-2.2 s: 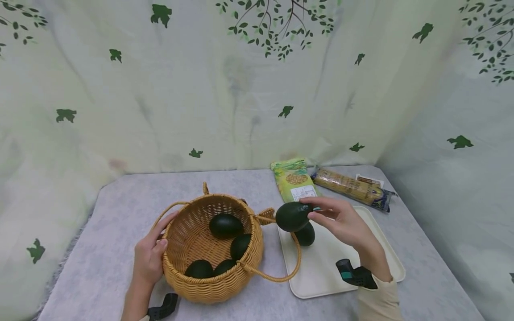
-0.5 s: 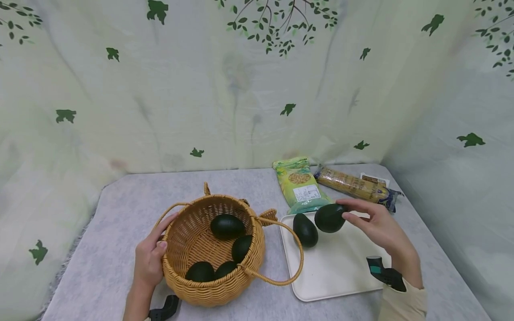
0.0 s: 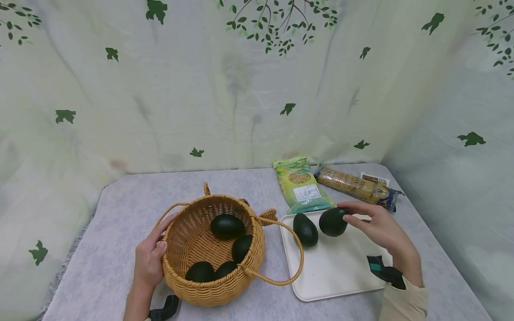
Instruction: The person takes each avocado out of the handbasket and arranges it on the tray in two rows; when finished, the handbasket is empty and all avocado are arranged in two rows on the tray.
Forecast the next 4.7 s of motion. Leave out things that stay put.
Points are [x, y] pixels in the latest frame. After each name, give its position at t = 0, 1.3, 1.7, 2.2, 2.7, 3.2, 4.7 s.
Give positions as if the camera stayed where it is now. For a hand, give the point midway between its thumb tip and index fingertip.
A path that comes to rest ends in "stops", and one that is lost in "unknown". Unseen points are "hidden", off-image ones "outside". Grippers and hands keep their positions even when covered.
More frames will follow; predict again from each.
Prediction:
right hand: [332, 210] [324, 213] [319, 213] [318, 217] stops

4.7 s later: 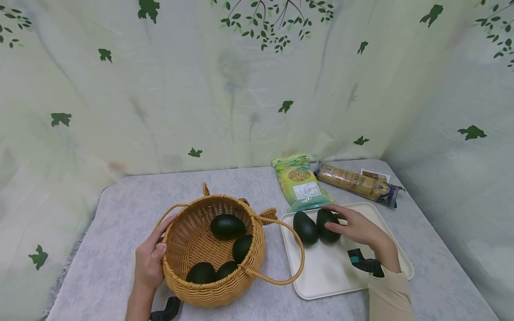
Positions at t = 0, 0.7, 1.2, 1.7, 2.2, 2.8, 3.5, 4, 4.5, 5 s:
right hand: [316, 215] [315, 205] [294, 198] [272, 197] [252, 199] [233, 203] [218, 208] [205, 214] [197, 218] [188, 223]

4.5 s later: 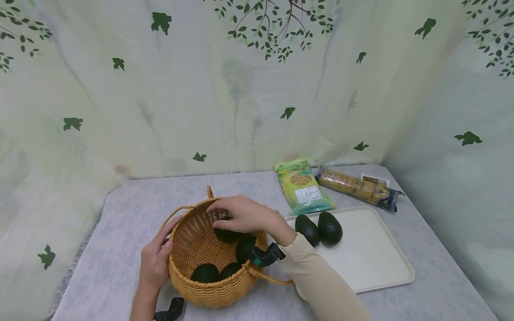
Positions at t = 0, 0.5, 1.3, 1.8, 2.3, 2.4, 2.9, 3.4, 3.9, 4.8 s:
dark green avocado: [230, 234] [230, 234] [228, 240] [225, 242] [221, 246] [220, 247] [219, 247] [210, 250] [214, 244] [216, 248]
right hand: [203, 218] [194, 223] [196, 229] [197, 233] [202, 237] [203, 238] [205, 238] [201, 245] [198, 236] [205, 246]

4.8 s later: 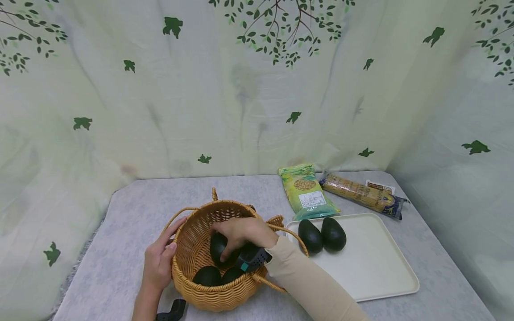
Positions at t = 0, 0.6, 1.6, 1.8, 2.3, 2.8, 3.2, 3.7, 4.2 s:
dark green avocado: [220, 250] [220, 251] [214, 246] [213, 246] [211, 246] [213, 245] [220, 243] [231, 242] [252, 236]
right hand: [208, 247] [209, 248] [203, 243] [200, 242] [199, 242] [202, 241] [211, 240] [223, 239] [246, 232]

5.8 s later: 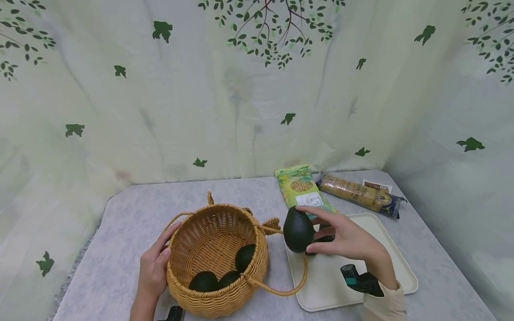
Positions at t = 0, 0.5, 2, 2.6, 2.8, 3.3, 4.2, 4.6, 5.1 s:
dark green avocado: [298, 229] [316, 224] [355, 221] [354, 229] stops
right hand: [295, 228] [312, 221] [347, 218] [346, 227] [344, 227] [340, 222] [340, 215] [337, 207] [309, 204]

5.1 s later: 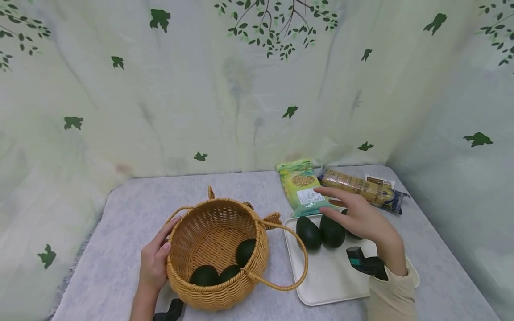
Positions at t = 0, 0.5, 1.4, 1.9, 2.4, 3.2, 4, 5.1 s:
left hand: [165, 228] [172, 224] [181, 224] stops
right hand: [310, 200] [284, 201] [242, 222] [222, 226] [201, 236] [185, 259] [191, 252] [199, 251]

